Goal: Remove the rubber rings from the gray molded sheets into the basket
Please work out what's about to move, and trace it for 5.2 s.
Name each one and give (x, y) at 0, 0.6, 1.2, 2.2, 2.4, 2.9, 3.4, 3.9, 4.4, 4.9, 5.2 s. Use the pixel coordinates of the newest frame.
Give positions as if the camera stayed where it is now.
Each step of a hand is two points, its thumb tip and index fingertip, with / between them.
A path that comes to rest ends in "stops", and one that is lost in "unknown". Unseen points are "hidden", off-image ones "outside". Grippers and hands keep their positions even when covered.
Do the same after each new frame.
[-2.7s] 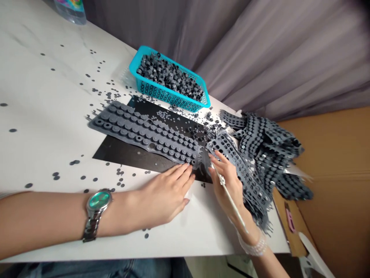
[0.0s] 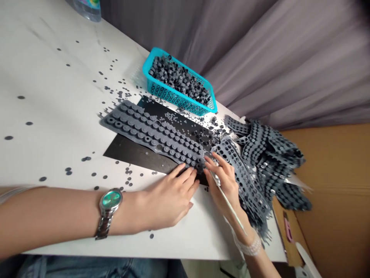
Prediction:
white pen-shaped picking tool: (226, 199) (211, 199) (218, 212) (217, 198) (214, 198) (228, 190) (214, 203) (216, 206) (226, 189) (210, 192) (222, 173)
right hand: (208, 170)/(205, 166) (200, 169)/(194, 163) (199, 178)/(194, 174) (198, 169)/(193, 165) (195, 168)/(192, 164) (208, 163)/(205, 159) (195, 172)/(189, 170) (195, 174)/(189, 171) (204, 161)/(200, 157) (191, 165)/(185, 161) (206, 150)/(202, 145)

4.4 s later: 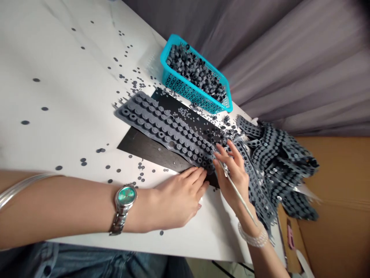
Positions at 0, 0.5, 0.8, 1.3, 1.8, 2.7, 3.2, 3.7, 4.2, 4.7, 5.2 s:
white pen-shaped picking tool: (239, 194) (223, 195) (237, 177) (226, 206) (232, 186) (215, 186) (226, 199) (216, 200) (222, 188) (210, 182) (232, 178)
left hand: (204, 204)/(208, 180) (204, 205)/(205, 183) (203, 203)/(208, 181) (203, 205)/(205, 184) (203, 207)/(207, 182) (202, 206)/(206, 185) (201, 207)/(203, 189) (202, 206)/(206, 184) (203, 205)/(206, 185) (202, 207)/(204, 186) (192, 164)/(196, 170)
right hand: (216, 161)/(213, 157) (202, 165)/(197, 160) (220, 151)/(216, 145) (203, 171)/(197, 168) (214, 157)/(210, 150) (198, 157)/(191, 155) (201, 169)/(196, 164) (199, 166)/(188, 163) (198, 160)/(191, 155) (194, 152)/(186, 148) (208, 150)/(206, 145)

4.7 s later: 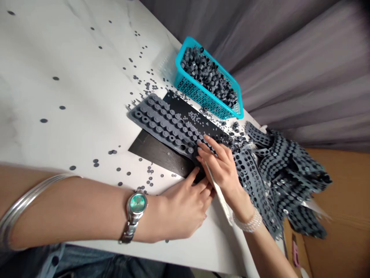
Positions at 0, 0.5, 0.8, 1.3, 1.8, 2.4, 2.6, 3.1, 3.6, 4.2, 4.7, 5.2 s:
white pen-shaped picking tool: (219, 191) (241, 188) (221, 215) (218, 212) (218, 212) (207, 206) (232, 196) (212, 206) (219, 186) (214, 194) (233, 182) (213, 192)
left hand: (207, 215)/(210, 193) (201, 172)/(204, 177) (178, 138)/(186, 131) (180, 175)/(190, 160) (179, 178)/(188, 161) (179, 180)/(187, 163) (180, 180)/(192, 161) (179, 180)/(186, 161) (180, 184)/(191, 161) (180, 183)/(191, 161) (180, 184)/(192, 160) (174, 186)/(179, 151)
right hand: (203, 158)/(195, 153) (217, 157)/(215, 152) (201, 171)/(195, 168) (196, 172)/(192, 168) (197, 172)/(191, 167) (196, 171)/(189, 164) (219, 160)/(216, 153) (193, 167)/(188, 165) (205, 154)/(199, 147) (195, 160)/(190, 155) (211, 150)/(208, 144) (190, 157)/(185, 151)

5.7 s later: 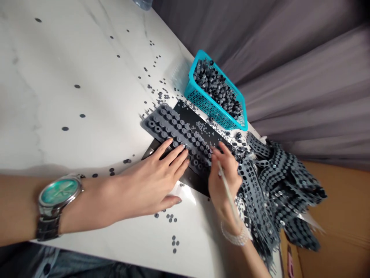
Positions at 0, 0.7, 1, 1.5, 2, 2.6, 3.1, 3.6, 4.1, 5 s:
white pen-shaped picking tool: (229, 194) (212, 202) (231, 193) (216, 200) (206, 192) (216, 207) (203, 205) (222, 207) (204, 210) (208, 211)
left hand: (181, 196)/(188, 161) (181, 199)/(187, 162) (181, 198)/(189, 161) (181, 192)/(184, 158) (181, 194)/(184, 159) (180, 193)/(182, 158) stops
right hand: (216, 158)/(213, 152) (196, 167)/(192, 162) (217, 157)/(214, 151) (196, 163)/(191, 158) (194, 157)/(188, 153) (193, 169)/(189, 165) (186, 167)/(181, 163) (200, 170)/(197, 165) (187, 170)/(183, 166) (189, 169)/(185, 165)

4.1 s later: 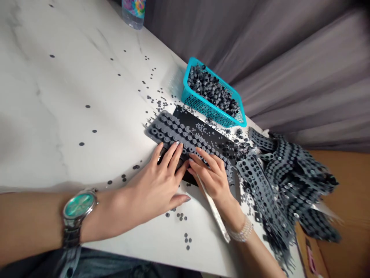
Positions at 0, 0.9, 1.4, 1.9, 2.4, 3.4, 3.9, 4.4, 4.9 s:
white pen-shaped picking tool: (212, 206) (215, 206) (252, 185) (228, 185) (209, 191) (212, 193) (198, 187) (223, 182) (209, 184)
right hand: (192, 170)/(187, 166) (194, 169)/(189, 165) (233, 151)/(231, 145) (203, 157)/(201, 149) (190, 159)/(186, 155) (192, 160)/(187, 158) (190, 156)/(183, 154) (203, 151)/(200, 150) (186, 154)/(182, 152)

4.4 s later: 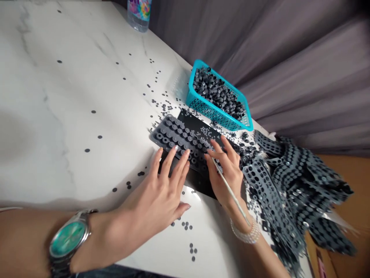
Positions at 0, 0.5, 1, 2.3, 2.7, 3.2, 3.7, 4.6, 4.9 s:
white pen-shaped picking tool: (231, 191) (216, 193) (201, 189) (202, 201) (226, 200) (211, 207) (210, 185) (201, 202) (211, 175)
left hand: (187, 201)/(188, 163) (186, 198)/(180, 161) (183, 197)/(179, 160) (184, 195)/(178, 161) (184, 196)/(180, 159) (184, 195)/(177, 161) (184, 194)/(180, 159) (184, 195)/(177, 161) (185, 195)/(180, 160)
right hand: (208, 157)/(206, 156) (192, 159)/(187, 158) (192, 154)/(185, 153) (188, 166)/(180, 164) (205, 160)/(202, 158) (188, 168)/(185, 168) (200, 152)/(194, 150) (183, 165)/(176, 164) (196, 142)/(190, 140)

